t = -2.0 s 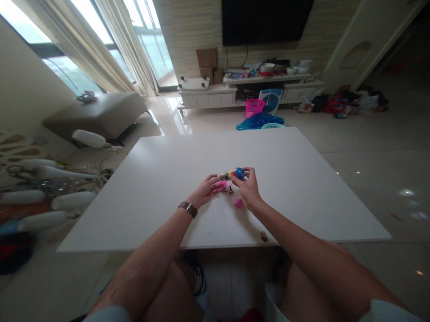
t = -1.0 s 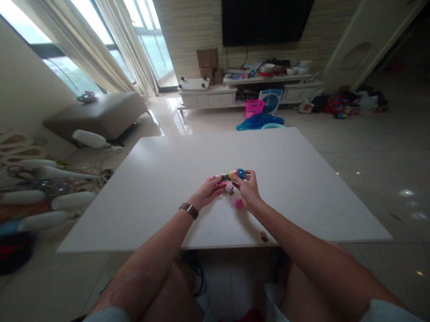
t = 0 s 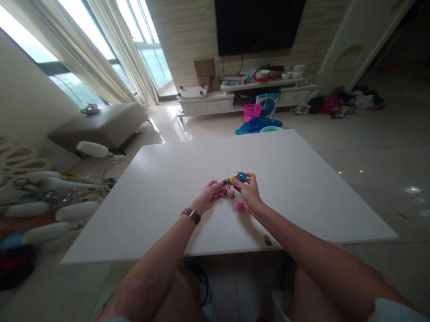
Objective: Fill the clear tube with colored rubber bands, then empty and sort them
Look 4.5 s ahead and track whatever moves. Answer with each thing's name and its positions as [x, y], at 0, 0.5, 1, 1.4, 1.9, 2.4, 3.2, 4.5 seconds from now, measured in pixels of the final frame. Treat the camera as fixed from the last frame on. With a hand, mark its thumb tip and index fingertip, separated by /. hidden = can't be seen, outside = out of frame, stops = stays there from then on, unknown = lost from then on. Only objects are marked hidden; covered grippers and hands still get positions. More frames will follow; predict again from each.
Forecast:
right hand: [232, 176]/[243, 175] [235, 173]/[244, 174] [233, 176]/[244, 175] [236, 174]/[245, 175] [233, 177]/[244, 176] [236, 175]/[244, 177] [234, 177]/[244, 177] [226, 182]/[232, 169]

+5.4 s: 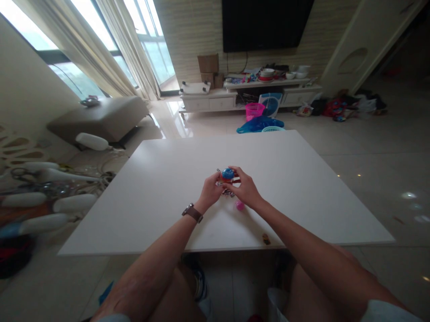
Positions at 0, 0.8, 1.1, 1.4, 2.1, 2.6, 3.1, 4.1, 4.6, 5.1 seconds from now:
clear tube bottle holding colored rubber bands: [227, 176] [226, 177] [226, 177] [227, 178] [221, 174] [218, 178] [220, 177] [225, 180] [230, 176] [228, 177]
left hand: [226, 184]/[227, 181] [225, 184]/[225, 183] [225, 184]/[225, 182] [226, 184]/[229, 174] [228, 179]/[222, 175] [227, 179]/[221, 175] [227, 179]/[223, 174] [225, 184]/[226, 174] [213, 182]/[213, 173] [217, 183]/[216, 179]
right hand: [224, 184]/[226, 170] [226, 182]/[226, 169] [226, 181]/[226, 170] [226, 182]/[228, 172] [231, 176]/[230, 172] [227, 180]/[224, 176] [225, 182]/[222, 175] [222, 185]/[223, 173] [227, 178]/[229, 170] [226, 180]/[228, 172]

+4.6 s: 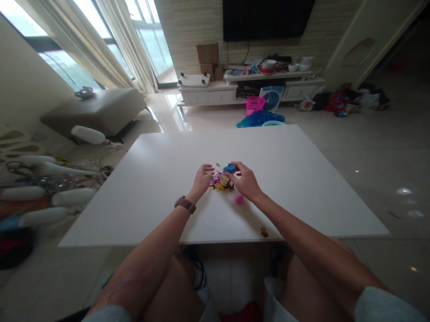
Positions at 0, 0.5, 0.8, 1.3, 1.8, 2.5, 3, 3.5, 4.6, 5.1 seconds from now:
clear tube bottle holding colored rubber bands: [229, 171] [227, 172] [227, 171] [224, 168] [224, 167] [222, 169] [221, 167] stops
left hand: [212, 177]/[212, 168] [217, 178]/[215, 174] [217, 177]/[217, 174] [225, 177]/[225, 174] [222, 175]/[224, 172] [222, 176]/[224, 173] [222, 175]/[222, 170] stops
right hand: [226, 173]/[229, 165] [225, 174]/[227, 167] [223, 172]/[226, 165] [224, 172]/[227, 151] [230, 176]/[221, 153] [232, 178]/[221, 154] [235, 174]/[228, 147] [235, 174]/[227, 150] [234, 173]/[224, 155] [232, 174]/[224, 157]

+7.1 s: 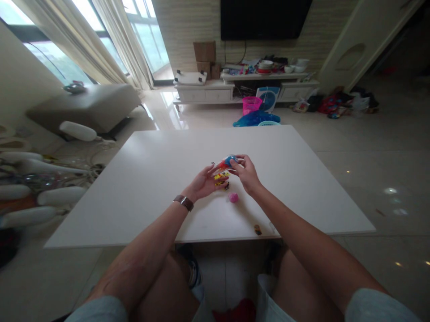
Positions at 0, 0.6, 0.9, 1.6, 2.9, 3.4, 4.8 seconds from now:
left hand: [216, 166]/[223, 165] [220, 170]/[219, 169] [213, 170]/[211, 168] [214, 172]/[213, 169] [219, 166]/[223, 168] [219, 166]/[223, 167] [214, 166]/[219, 168]

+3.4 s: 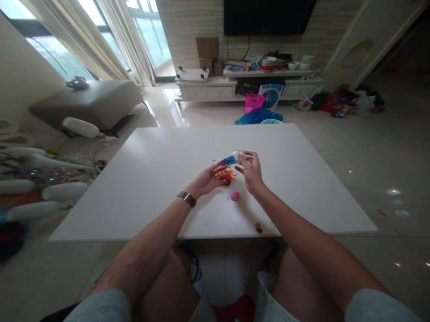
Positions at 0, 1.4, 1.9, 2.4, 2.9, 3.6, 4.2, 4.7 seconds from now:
left hand: [220, 164]/[225, 165] [216, 164]/[220, 166] [219, 165]/[221, 167] [218, 161]/[224, 162] [221, 165]/[220, 169] [221, 163]/[226, 166] [219, 161]/[227, 165] [218, 168]/[217, 169]

